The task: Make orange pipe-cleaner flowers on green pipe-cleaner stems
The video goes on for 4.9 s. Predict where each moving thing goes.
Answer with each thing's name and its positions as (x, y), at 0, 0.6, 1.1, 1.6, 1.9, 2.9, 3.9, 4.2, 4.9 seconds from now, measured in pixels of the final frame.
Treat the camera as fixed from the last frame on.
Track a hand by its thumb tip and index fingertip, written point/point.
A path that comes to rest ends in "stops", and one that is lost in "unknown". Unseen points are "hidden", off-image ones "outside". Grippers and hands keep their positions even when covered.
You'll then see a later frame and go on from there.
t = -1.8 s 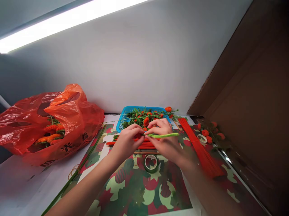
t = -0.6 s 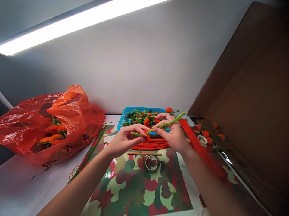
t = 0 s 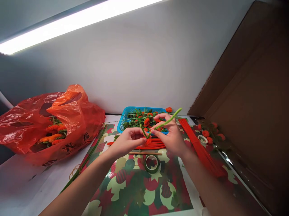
orange pipe-cleaner flower with green stem: (149, 137) (151, 134) (149, 136) (148, 136) (148, 138) (152, 133) (145, 134) (145, 134) (150, 156)
left hand: (148, 140)/(146, 140) (150, 144)/(149, 150) (154, 142)/(150, 142) (151, 137)/(150, 137) (148, 133)/(147, 135) (152, 137)/(150, 131) (147, 129)/(146, 134) (144, 128)/(146, 130) (148, 154)/(149, 150)
right hand: (152, 129)/(152, 131) (151, 133)/(151, 136) (149, 137)/(149, 141) (151, 134)/(149, 136) (155, 135)/(154, 138) (158, 125)/(157, 126) (149, 132)/(152, 136) (150, 134)/(150, 137) (151, 150)/(152, 147)

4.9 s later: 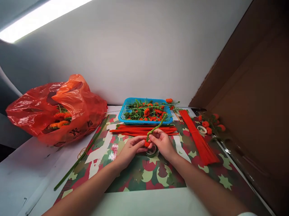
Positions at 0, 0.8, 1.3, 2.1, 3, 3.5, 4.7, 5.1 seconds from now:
orange pipe-cleaner flower with green stem: (148, 142) (146, 144) (145, 145) (144, 151) (144, 144) (139, 137) (141, 143) (140, 147)
left hand: (146, 140)/(148, 137) (146, 144)/(147, 143) (144, 149)/(144, 145) (145, 144)/(146, 147) (144, 144)/(145, 142) (135, 133)/(135, 134) (141, 139)/(139, 138) (142, 144)/(140, 146)
right hand: (148, 136)/(150, 134) (148, 146)/(147, 147) (145, 147)/(147, 145) (149, 148)/(146, 151) (146, 143)/(146, 143) (148, 138)/(149, 140) (144, 146)/(146, 150) (148, 146)/(147, 149)

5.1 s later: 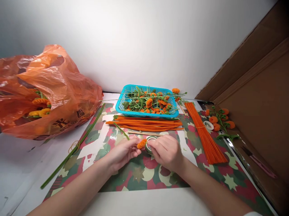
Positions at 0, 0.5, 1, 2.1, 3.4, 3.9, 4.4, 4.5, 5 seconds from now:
left hand: (143, 140)/(141, 143) (142, 137)/(141, 134) (146, 143)/(145, 136) (145, 140)/(142, 137) (144, 140)/(142, 134) (149, 149)/(151, 148) (149, 147)/(148, 146) (149, 148)/(149, 147) (150, 148)/(147, 140)
right hand: (151, 144)/(149, 146) (148, 142)/(148, 148) (147, 144)/(147, 153) (146, 145)/(147, 153) (147, 144)/(151, 153) (147, 140)/(145, 141) (147, 139)/(146, 142) (146, 140)/(146, 143) (145, 143)/(146, 146)

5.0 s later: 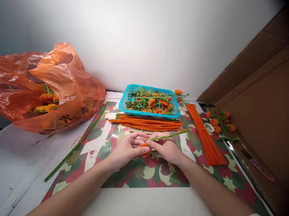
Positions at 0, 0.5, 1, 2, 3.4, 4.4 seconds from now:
orange pipe-cleaner flower with green stem: (146, 147) (152, 139) (156, 138) (154, 136) (145, 141) (146, 141)
left hand: (151, 147)/(149, 138) (146, 140)/(141, 153) (143, 143)/(131, 153) (141, 142)/(132, 153) (142, 144)/(139, 149) (146, 144)/(148, 144)
right hand: (147, 141)/(147, 144) (147, 142)/(144, 137) (150, 140)/(148, 139) (157, 131)/(155, 133) (149, 143)/(150, 144) (149, 140)/(153, 140)

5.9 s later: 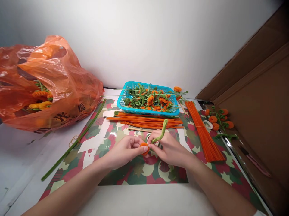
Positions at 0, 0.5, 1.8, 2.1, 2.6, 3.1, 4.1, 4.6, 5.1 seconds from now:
orange pipe-cleaner flower with green stem: (146, 146) (147, 146) (146, 144) (145, 141) (149, 138) (150, 139) (150, 141) stops
left hand: (150, 146)/(148, 153) (151, 147)/(148, 153) (148, 147)/(147, 152) (147, 142)/(147, 145) (145, 141)/(143, 148) (147, 142)/(146, 148) (150, 143)/(144, 148) stops
right hand: (151, 145)/(149, 148) (151, 143)/(150, 148) (150, 143)/(150, 147) (150, 139)/(150, 143) (150, 135)/(150, 136) (147, 141)/(146, 136) (149, 141)/(149, 139) stops

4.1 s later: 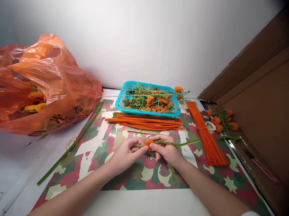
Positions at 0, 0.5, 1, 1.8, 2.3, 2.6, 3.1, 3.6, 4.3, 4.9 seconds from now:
orange pipe-cleaner flower with green stem: (150, 143) (150, 144) (149, 144) (149, 143) (152, 147) (153, 148) (154, 150) (156, 146) (153, 142) (154, 141)
left hand: (149, 146)/(143, 151) (150, 146)/(143, 151) (149, 147)/(145, 151) (147, 144)/(143, 151) (147, 146)/(144, 154) (149, 151)/(145, 154) (148, 151)/(145, 158) (148, 148)/(144, 157) (145, 145)/(142, 153) (143, 144)/(139, 152)
right hand: (149, 144)/(149, 142) (148, 145)/(149, 142) (148, 145)/(148, 142) (149, 146)/(147, 139) (145, 155)/(148, 145) (146, 155)/(148, 148) (145, 160)/(144, 151) (148, 147)/(149, 148) (146, 145)/(150, 147) (148, 141)/(150, 145)

